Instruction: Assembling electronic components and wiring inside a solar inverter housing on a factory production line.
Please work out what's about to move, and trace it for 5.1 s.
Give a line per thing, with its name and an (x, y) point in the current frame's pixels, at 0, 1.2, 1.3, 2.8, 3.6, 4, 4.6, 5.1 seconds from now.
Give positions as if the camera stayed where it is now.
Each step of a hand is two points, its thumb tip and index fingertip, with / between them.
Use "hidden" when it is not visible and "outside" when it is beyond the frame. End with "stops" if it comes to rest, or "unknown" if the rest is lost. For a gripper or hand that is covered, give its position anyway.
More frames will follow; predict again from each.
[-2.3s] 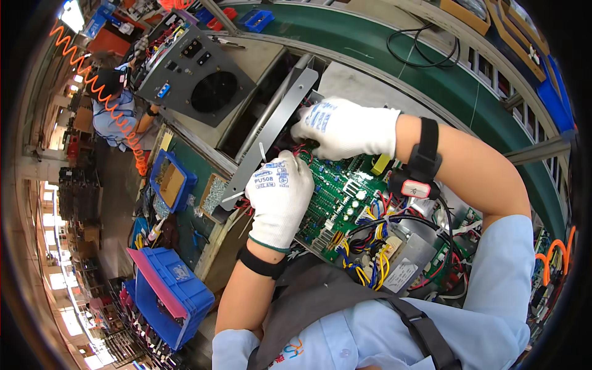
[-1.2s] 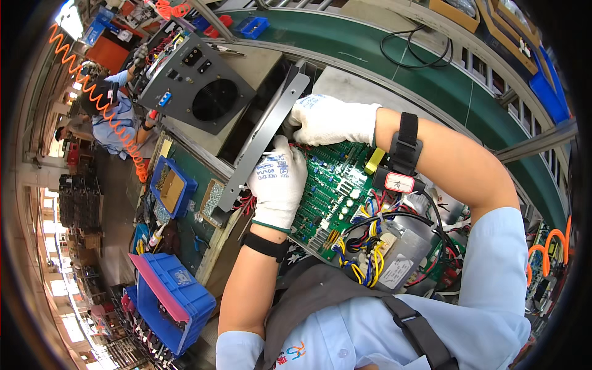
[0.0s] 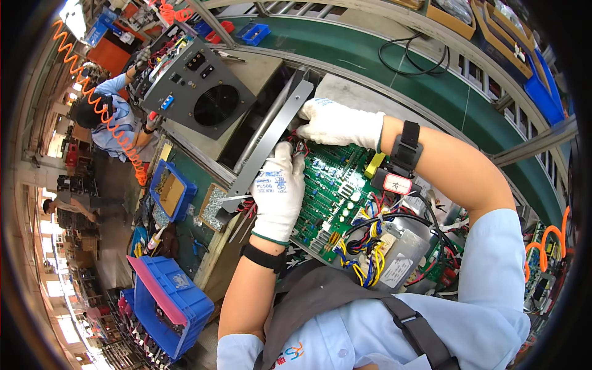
red and black wire bundle: (298, 145) (299, 143) (299, 142) (304, 128) (303, 131) (298, 129) (308, 133) (307, 128)
left hand: (299, 160)/(288, 148) (302, 160)/(294, 158) (300, 156)/(292, 156) (297, 142)/(291, 150) (298, 132)/(289, 136) (300, 138)/(292, 141) (309, 140)/(303, 133) (314, 148)/(310, 143)
right hand: (300, 133)/(302, 129) (307, 143)/(306, 135) (306, 141)/(308, 136) (317, 125)/(301, 113) (313, 141)/(309, 134) (318, 145)/(309, 137) (322, 136)/(312, 133) (289, 91)/(285, 83)

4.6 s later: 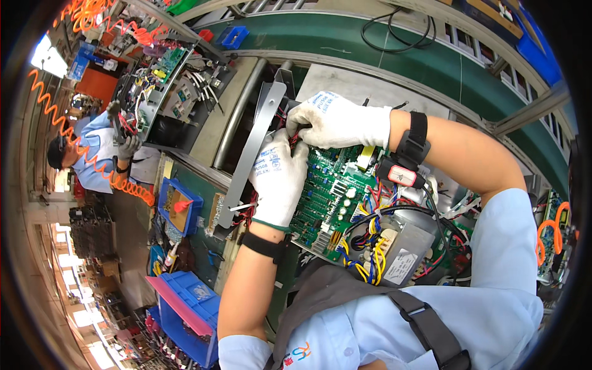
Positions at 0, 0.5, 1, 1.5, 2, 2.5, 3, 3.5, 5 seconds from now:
red and black wire bundle: (292, 136) (290, 131) (288, 130) (287, 144) (281, 157) (284, 150) (287, 147) (285, 146) (286, 141)
left hand: (295, 143)/(288, 136) (302, 150)/(297, 145) (296, 142)/(290, 135) (293, 153)/(277, 131) (303, 176)/(315, 180) (304, 177)/(300, 168) (325, 163)/(319, 161) (312, 178)/(308, 176) (294, 140)/(300, 142)
right hand: (307, 137)/(297, 135) (261, 101)/(259, 91) (278, 92)/(273, 75) (297, 142)/(289, 133) (293, 141)/(296, 134) (287, 140)/(297, 135) (300, 144)/(296, 133) (297, 142)/(291, 135) (288, 128)/(302, 135)

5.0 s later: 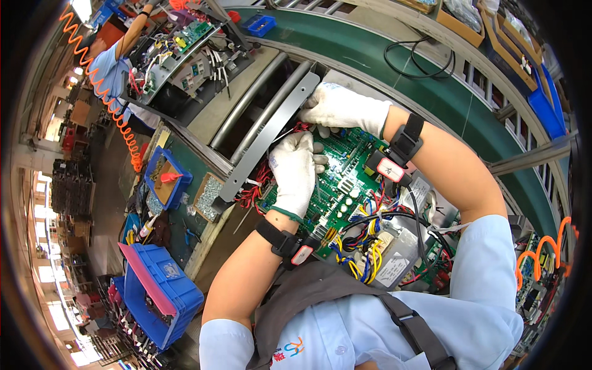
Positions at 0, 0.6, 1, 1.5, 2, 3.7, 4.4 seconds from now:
open inverter chassis with green circuit board: (364, 202) (364, 202) (364, 202) (364, 202) (364, 202) (378, 218) (371, 179)
white cable tie: (283, 136) (304, 134) (321, 132) (318, 127) (315, 127) (326, 103) (326, 103)
left hand: (309, 130)/(313, 134) (312, 140)/(311, 141) (317, 136)/(320, 129) (322, 143)/(323, 147) (313, 127)/(312, 124) (256, 193)/(261, 158) (243, 141)/(239, 117)
right hand: (306, 117)/(318, 127) (318, 123)/(316, 126) (324, 124)/(317, 120) (323, 113)/(318, 118) (329, 129)/(325, 124) (480, 365)/(495, 351) (465, 318)/(476, 287)

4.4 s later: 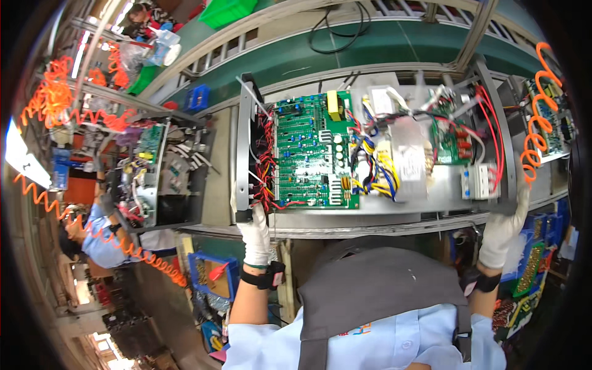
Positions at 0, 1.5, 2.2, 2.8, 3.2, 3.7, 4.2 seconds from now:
open inverter chassis with green circuit board: (375, 153) (288, 192) hidden hidden hidden hidden hidden
left hand: (255, 199)/(239, 182) (351, 335)/(350, 332) outside outside outside outside outside

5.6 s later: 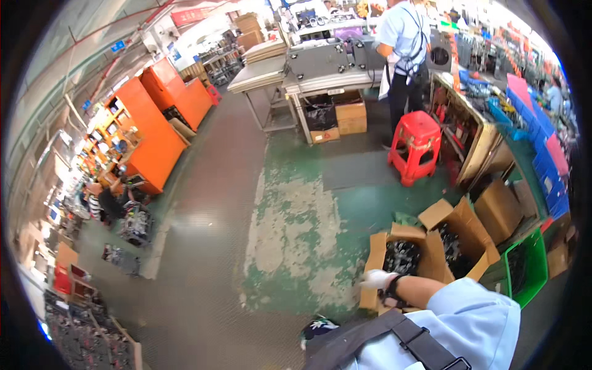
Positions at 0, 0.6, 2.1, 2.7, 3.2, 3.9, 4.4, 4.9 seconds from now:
open inverter chassis with casters: (322, 61) (322, 61) (321, 47) (320, 54) (321, 55) (325, 69) (330, 128) (331, 160)
left hand: (307, 363)/(304, 360) (254, 214)/(251, 217) (260, 88)/(260, 89) (309, 55)/(313, 59) (310, 58)/(312, 61) (300, 74)/(307, 73) (299, 128)/(306, 130) (308, 148)/(311, 150)
right hand: (367, 284)/(369, 283) (380, 247)/(384, 248) (298, 61)/(305, 64) (298, 67)/(302, 69) (301, 58)/(307, 58) (310, 79)/(308, 88) (302, 159)/(302, 167) (245, 171)/(245, 175)

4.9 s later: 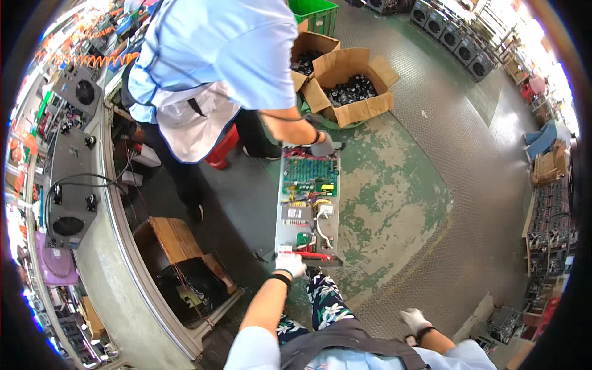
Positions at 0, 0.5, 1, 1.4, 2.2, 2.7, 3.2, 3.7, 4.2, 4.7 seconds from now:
open inverter chassis with casters: (310, 203) (346, 187) hidden hidden hidden hidden hidden hidden hidden hidden
large grey pallet board: (120, 291) (120, 291) (128, 305) (124, 307) (122, 309) (106, 334) outside hidden hidden hidden
left hand: (306, 263)/(299, 261) (200, 344)/(207, 336) (193, 365)/(196, 358) (194, 364)/(202, 361) (180, 349)/(192, 348) outside outside outside outside (173, 369)/(183, 365)
right hand: (401, 317)/(402, 314) (299, 248)/(304, 243) (191, 292)/(198, 288) (144, 267)/(160, 272) (150, 282)/(167, 284) (131, 267)/(135, 270) (183, 355)/(192, 356) outside (178, 305)/(180, 294) (173, 262)/(175, 255)

